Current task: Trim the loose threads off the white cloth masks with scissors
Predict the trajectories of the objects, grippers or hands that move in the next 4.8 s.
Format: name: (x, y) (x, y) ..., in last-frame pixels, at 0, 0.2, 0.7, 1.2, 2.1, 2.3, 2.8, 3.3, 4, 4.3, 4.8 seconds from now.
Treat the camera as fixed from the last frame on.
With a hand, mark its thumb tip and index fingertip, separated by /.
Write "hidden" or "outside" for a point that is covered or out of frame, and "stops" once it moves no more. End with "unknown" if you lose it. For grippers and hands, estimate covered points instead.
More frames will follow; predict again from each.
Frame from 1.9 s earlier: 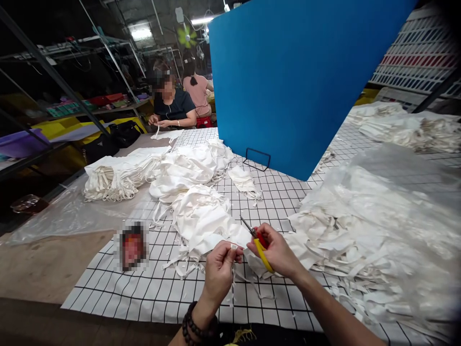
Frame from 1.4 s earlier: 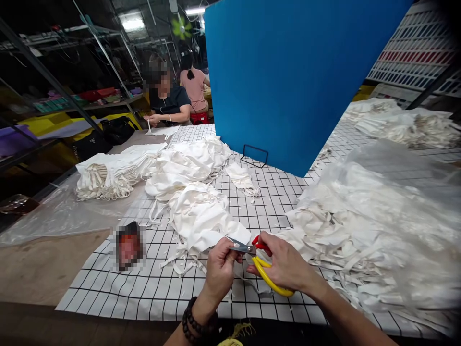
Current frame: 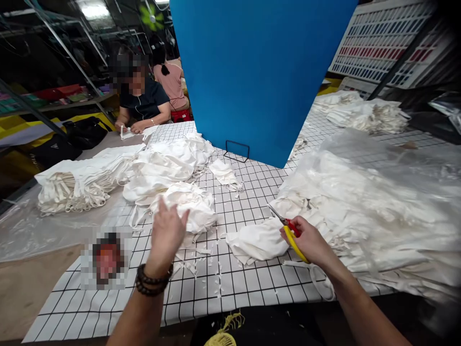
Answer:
scissors with red and yellow handles: (289, 231) (279, 228) (296, 197) (284, 207) (283, 249) (273, 257) (254, 239) (267, 255) (259, 255) (260, 256) (266, 252)
white cloth mask: (257, 241) (260, 239) (247, 233) (245, 236) (240, 233) (237, 228) stops
left hand: (192, 208)/(183, 208) (249, 245)/(244, 238) (219, 206)/(223, 209) (226, 208)/(221, 201) (274, 242)/(279, 243) (257, 237)/(261, 236) (238, 248)/(241, 252) (237, 244)/(239, 253) (239, 249)/(241, 256) (240, 248)/(243, 258) (234, 243)/(236, 253)
right hand: (282, 232)/(289, 230) (280, 231)/(282, 225) (281, 210)/(283, 202) (277, 212)/(285, 209) (285, 245)/(282, 239) (272, 259)/(271, 253) (241, 239)/(250, 231) (262, 265)/(269, 248) (254, 265)/(260, 250) (254, 263)/(264, 253) (257, 256)/(270, 249)

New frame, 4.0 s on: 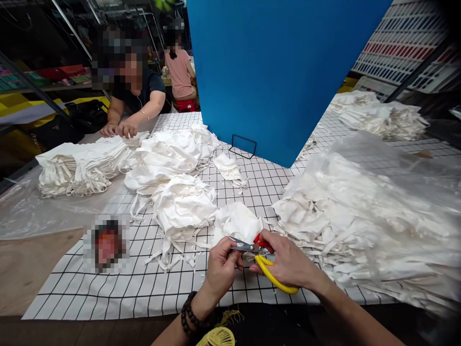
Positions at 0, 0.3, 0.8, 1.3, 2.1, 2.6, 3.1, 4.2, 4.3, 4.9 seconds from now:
scissors with red and yellow handles: (262, 256) (262, 257) (269, 253) (248, 246) (281, 259) (246, 252) (264, 240) (268, 263) stops
white cloth mask: (237, 224) (237, 224) (238, 225) (223, 238) (222, 243) (216, 247) (224, 240) (219, 242) stops
left hand: (242, 248)/(244, 255) (243, 247)/(246, 257) (237, 242)/(239, 252) (198, 234)/(200, 237) (247, 249)/(250, 251) (246, 274)/(249, 269) (240, 247)/(242, 248) (244, 256)/(249, 268) stops
right hand: (256, 265)/(263, 251) (256, 263)/(267, 254) (259, 256)/(273, 250) (247, 249)/(249, 243) (267, 271)/(274, 261) (244, 269)/(242, 249) (252, 239)/(260, 232) (260, 274)/(270, 258) (259, 274)/(270, 260) (259, 269)/(272, 261)

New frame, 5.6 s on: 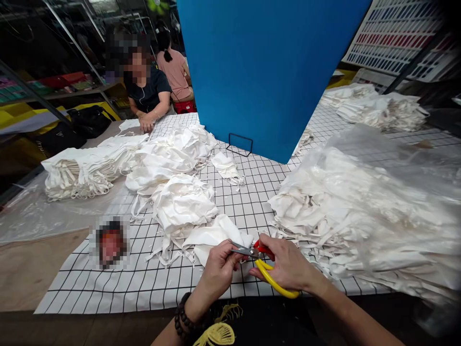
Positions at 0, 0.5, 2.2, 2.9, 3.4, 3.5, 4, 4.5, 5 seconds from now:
scissors with red and yellow handles: (261, 259) (290, 235) (288, 221) (276, 220) (277, 234) (265, 232) (265, 225) (269, 232) (269, 249)
white cloth mask: (216, 236) (211, 232) (177, 221) stops
left hand: (241, 252)/(245, 261) (196, 202)/(197, 207) (204, 196)/(211, 194) (266, 216)/(274, 227) (252, 228)/(255, 229) (253, 234)/(255, 234) (252, 236)/(255, 243) (247, 233)/(251, 240) (246, 239)/(252, 244)
right hand: (252, 271)/(266, 256) (277, 236)/(289, 235) (283, 220)/(287, 217) (276, 219)/(276, 214) (266, 235)/(269, 226) (258, 235)/(261, 223) (259, 224)/(265, 218) (259, 234)/(266, 228) (265, 252)/(270, 244)

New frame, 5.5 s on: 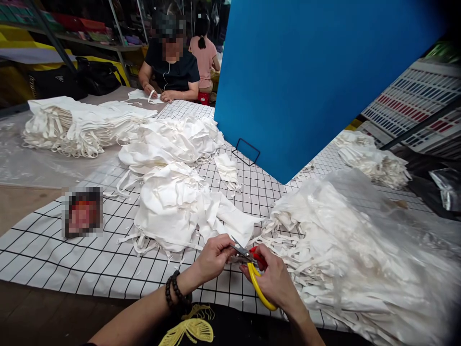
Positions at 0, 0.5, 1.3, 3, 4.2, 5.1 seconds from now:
scissors with red and yellow handles: (253, 264) (251, 265) (250, 265) (242, 249) (249, 254) (244, 258)
white cloth mask: (229, 219) (231, 220) (236, 221) (216, 221) (213, 215) (215, 217)
left hand: (235, 249)/(239, 256) (234, 249)/(237, 257) (237, 251)/(238, 259) (244, 235)/(245, 246) (226, 238)/(228, 249) (227, 242)/(229, 253)
right hand: (250, 268)/(254, 262) (247, 269)/(251, 261) (248, 267)/(255, 265) (244, 249)/(246, 245) (242, 259)/(250, 247) (238, 257)/(249, 256)

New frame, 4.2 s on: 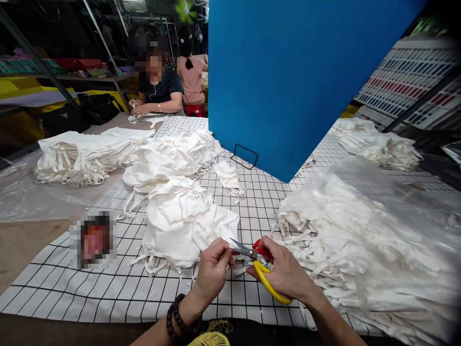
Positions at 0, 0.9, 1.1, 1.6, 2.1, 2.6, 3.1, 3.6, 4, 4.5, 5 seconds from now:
scissors with red and yellow handles: (259, 262) (255, 266) (256, 267) (255, 268) (289, 227) (300, 235) (308, 259) (275, 245) (287, 246) (287, 242) (294, 180)
white cloth mask: (216, 227) (218, 228) (219, 229) (221, 229) (198, 215) stops
white cloth mask: hidden hidden hidden hidden hidden hidden (302, 220) (293, 228) (290, 226) (284, 227) (300, 233)
left hand: (233, 248)/(237, 260) (235, 252)/(239, 264) (236, 254)/(239, 266) (238, 255)/(240, 267) (193, 191)/(188, 187) (278, 230)/(276, 224) (272, 229)/(267, 235) (264, 258)/(267, 266) (255, 245)/(260, 255) (251, 232)/(255, 242) (285, 281)/(290, 288)
right hand: (253, 268)/(259, 254) (249, 266)/(260, 264) (250, 268)/(261, 266) (247, 268)/(262, 268) (285, 230)/(292, 229) (290, 229)/(298, 234) (293, 254)/(302, 253) (266, 250)/(273, 240) (276, 244)/(286, 238) (283, 243)/(293, 239) (290, 190)/(295, 183)

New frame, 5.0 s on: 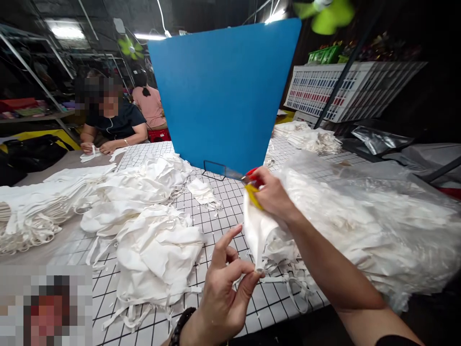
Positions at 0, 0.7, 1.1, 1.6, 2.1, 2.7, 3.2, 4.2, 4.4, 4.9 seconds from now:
scissors with red and yellow handles: (249, 185) (263, 265) (258, 267) (261, 273) (260, 274) (247, 242) (242, 260) (234, 260) (233, 255) (251, 266)
white cloth mask: (261, 229) (236, 247) (236, 244) (236, 244) (236, 244) (219, 249) (211, 249) (216, 249) stops
left hand: (255, 274)/(260, 279) (233, 257)/(239, 262) (236, 263)/(241, 266) (238, 265)/(242, 271) (238, 269)/(243, 275) (189, 249)/(193, 253) (217, 263)/(225, 279) (226, 266)/(229, 271) (220, 263)/(223, 268) (221, 263)/(227, 267)
right hand: (248, 194)/(250, 187) (260, 277)/(264, 261) (251, 281)/(261, 263) (255, 282)/(265, 268) (252, 287)/(265, 271) (248, 247)/(250, 241) (246, 259)/(244, 256) (230, 265)/(235, 255) (224, 261)/(231, 253) (246, 275)/(250, 260)

